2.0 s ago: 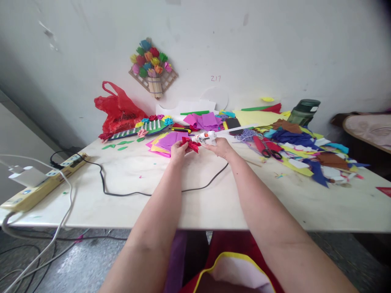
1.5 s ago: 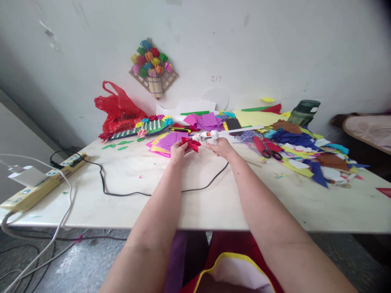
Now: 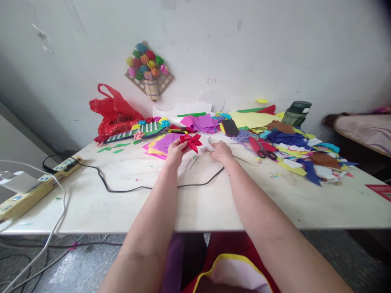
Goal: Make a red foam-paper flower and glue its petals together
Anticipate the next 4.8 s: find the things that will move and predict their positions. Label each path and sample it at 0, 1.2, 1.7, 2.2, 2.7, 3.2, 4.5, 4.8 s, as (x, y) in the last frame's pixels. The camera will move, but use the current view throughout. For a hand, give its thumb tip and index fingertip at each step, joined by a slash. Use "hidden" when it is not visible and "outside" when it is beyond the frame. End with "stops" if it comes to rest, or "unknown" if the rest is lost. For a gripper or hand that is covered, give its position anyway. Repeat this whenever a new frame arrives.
red foam-paper flower: (192, 142) (177, 140) (188, 141) (180, 144) (198, 150) stops
left hand: (189, 142)/(188, 139) (174, 140)/(172, 140) (185, 144)/(183, 143) unknown
right hand: (211, 152)/(211, 145) (214, 138)/(215, 138) unknown

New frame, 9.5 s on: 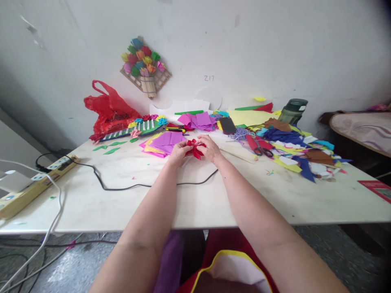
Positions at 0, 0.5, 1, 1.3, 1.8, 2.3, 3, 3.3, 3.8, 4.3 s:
right hand: (198, 147)/(194, 146) (197, 147)/(194, 146) (197, 146)/(195, 146) (201, 137)/(199, 140) (206, 137)/(206, 141) (201, 139)/(202, 142) (200, 144)/(199, 146) (199, 146)/(198, 149) (199, 144)/(200, 148) (198, 141)/(199, 146)

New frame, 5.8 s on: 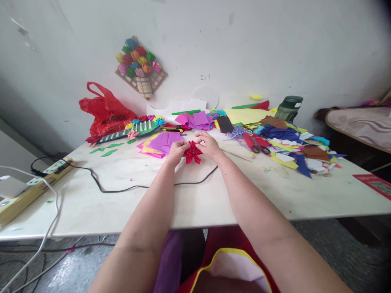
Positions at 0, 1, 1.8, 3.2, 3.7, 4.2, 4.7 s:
thin wooden stick: (236, 155) (236, 155) (236, 155) (236, 155) (236, 155) (227, 147) (219, 140)
right hand: (197, 145)/(196, 146) (196, 145)/(195, 146) (199, 136)/(202, 143) (195, 141)/(196, 144) (218, 146)/(219, 142) (217, 148)/(222, 144) (220, 139)/(219, 140)

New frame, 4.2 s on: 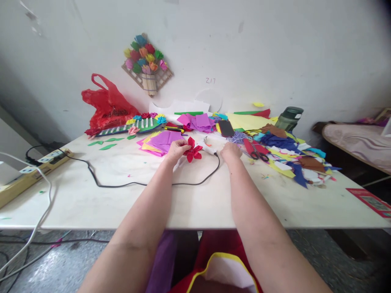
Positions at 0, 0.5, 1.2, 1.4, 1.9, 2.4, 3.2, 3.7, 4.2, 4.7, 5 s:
thin wooden stick: (232, 152) (224, 143) (200, 145) (197, 145) (196, 144) (194, 144) (197, 143) (198, 142) (196, 137) stops
left hand: (192, 147)/(190, 147) (192, 148)/(192, 148) (193, 151)/(193, 151) (193, 151)/(193, 151) (192, 153)/(195, 152) (191, 154)/(196, 152) (193, 146)/(194, 148) (192, 146)/(193, 148) (193, 145)/(192, 148) (193, 146)/(190, 151) (193, 146)/(189, 152)
right hand: (217, 151)/(222, 148) (221, 143)/(219, 143) (198, 143)/(201, 149) (198, 146)/(198, 147) (199, 147)/(194, 145) (197, 148)/(192, 146) (196, 148)/(191, 143) (198, 148)/(190, 144) (198, 148)/(189, 144) (195, 145)/(190, 145) (193, 144)/(191, 146)

